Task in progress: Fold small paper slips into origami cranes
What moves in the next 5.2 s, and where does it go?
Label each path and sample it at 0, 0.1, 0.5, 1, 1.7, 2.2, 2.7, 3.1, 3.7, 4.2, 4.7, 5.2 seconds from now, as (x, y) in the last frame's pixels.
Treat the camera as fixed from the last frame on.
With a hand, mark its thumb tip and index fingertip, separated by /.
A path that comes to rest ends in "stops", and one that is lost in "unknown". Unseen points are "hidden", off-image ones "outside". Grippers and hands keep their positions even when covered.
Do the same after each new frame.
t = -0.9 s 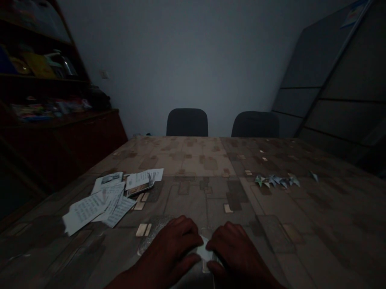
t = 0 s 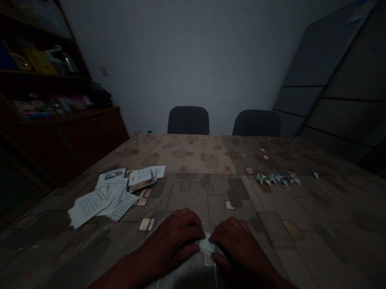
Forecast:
left hand: (200, 246)/(207, 242) (201, 248)/(207, 244) (206, 244)/(204, 252) (203, 248)/(203, 255) (197, 249)/(202, 252) (197, 250)/(201, 250) (195, 246)/(203, 247) (195, 246)/(203, 247) (196, 257)/(208, 253) (193, 257)/(203, 254) (193, 259)/(203, 255) (198, 267)/(206, 258)
right hand: (214, 252)/(210, 245) (215, 252)/(210, 246) (210, 257)/(211, 250) (213, 262)/(214, 256) (215, 249)/(216, 254) (220, 253)/(216, 253) (224, 242)/(222, 246) (212, 255)/(210, 256) (215, 254)/(211, 257) (213, 257)/(213, 259) (215, 258)/(217, 263) (222, 245)/(211, 246)

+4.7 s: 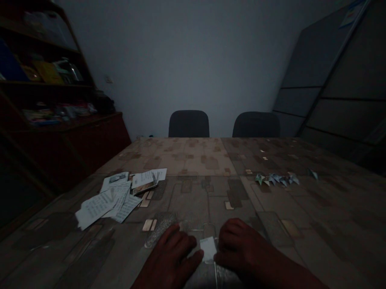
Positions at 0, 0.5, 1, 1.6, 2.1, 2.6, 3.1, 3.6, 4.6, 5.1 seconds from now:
small folded white paper slip: (208, 249) (209, 251) (210, 255) (209, 260) (206, 262) (205, 261) (205, 262) (205, 262) (205, 258) (206, 258)
left hand: (195, 259)/(204, 254) (199, 265)/(207, 257) (201, 269)/(210, 261) (197, 271)/(208, 265) (197, 273)/(207, 267) (197, 280)/(209, 275) (191, 282)/(209, 279) (197, 284)/(214, 274) (202, 274)/(210, 252) (197, 283)/(209, 277)
right hand: (216, 257)/(218, 262) (223, 245)/(212, 246) (220, 246)/(214, 250) (214, 256)/(212, 255) (210, 257)/(211, 259) (208, 261)/(210, 260) (212, 257)/(209, 255) (213, 256)/(209, 255) (212, 253)/(212, 263) (210, 262)/(213, 268)

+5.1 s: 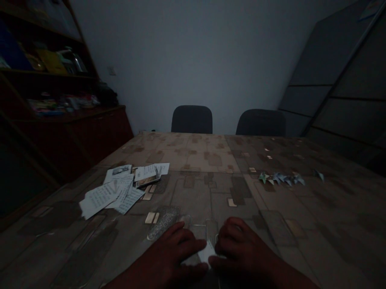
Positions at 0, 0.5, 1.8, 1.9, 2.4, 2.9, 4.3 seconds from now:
small folded white paper slip: (207, 253) (206, 255) (207, 253) (205, 252) (205, 252) (208, 254) (200, 246)
left hand: (198, 276)/(210, 272) (197, 276)/(211, 273) (201, 265)/(200, 265) (201, 268)/(202, 266) (195, 267)/(205, 271) (189, 249)/(199, 254) (192, 244)/(192, 255)
right hand: (211, 257)/(213, 262) (215, 252)/(214, 259) (213, 242)/(209, 235) (214, 248)/(210, 237) (217, 254)/(207, 241) (221, 256)/(211, 243) (208, 251)/(205, 246)

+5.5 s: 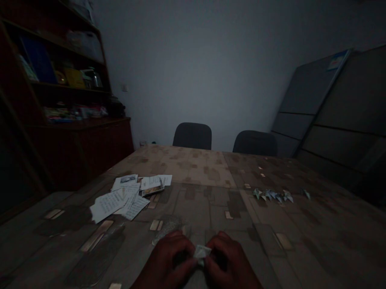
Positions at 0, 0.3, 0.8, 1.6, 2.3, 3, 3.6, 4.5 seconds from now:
left hand: (195, 258)/(193, 267) (194, 254)/(190, 264) (187, 257)/(192, 265) (195, 266)/(198, 275) (195, 264)/(197, 270) (189, 261)/(193, 270) (193, 276)/(205, 268) (196, 274)/(205, 271)
right hand: (209, 261)/(205, 264) (214, 253)/(209, 258) (207, 255)/(205, 263) (209, 266)/(212, 274) (209, 261)/(208, 263) (208, 261)/(207, 262) (209, 262)/(208, 264) (211, 262)/(207, 260)

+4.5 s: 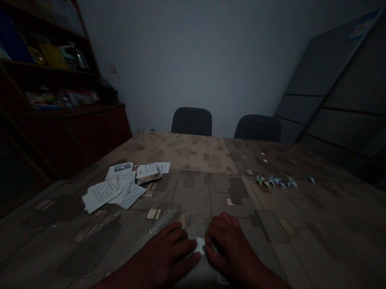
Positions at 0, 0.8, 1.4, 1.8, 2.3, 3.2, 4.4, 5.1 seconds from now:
left hand: (195, 262)/(205, 258) (194, 257)/(199, 260) (193, 256)/(198, 261) (193, 256)/(194, 260) (188, 250)/(194, 240) (191, 251)/(190, 264) (186, 242)/(195, 233) (205, 267)/(199, 278)
right hand: (211, 246)/(207, 245) (216, 250)/(210, 238) (217, 250)/(208, 236) (217, 252)/(205, 239) (211, 247)/(205, 247) (205, 250)/(204, 252) (210, 241)/(212, 250) (208, 245)/(205, 248)

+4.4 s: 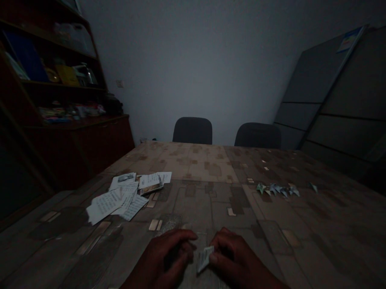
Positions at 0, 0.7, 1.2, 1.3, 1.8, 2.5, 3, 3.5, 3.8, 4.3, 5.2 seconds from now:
left hand: (187, 255)/(197, 245) (206, 282)/outside (204, 279)/(199, 281) (203, 273)/(198, 279) (194, 266)/(196, 270) (193, 266)/(195, 269) (191, 266)/(196, 268) (186, 266)/(193, 265) (195, 266)/(200, 272) (197, 272)/(204, 276) (194, 274)/(203, 277)
right hand: (211, 254)/(214, 264) (210, 258)/(207, 262) (212, 280)/(207, 277) (211, 282)/(206, 275) (213, 273)/(209, 274) (216, 272)/(211, 274) (215, 268)/(211, 270) (216, 270)/(211, 269) (214, 269)/(211, 268) (216, 266)/(215, 270) (219, 276)/(212, 282)

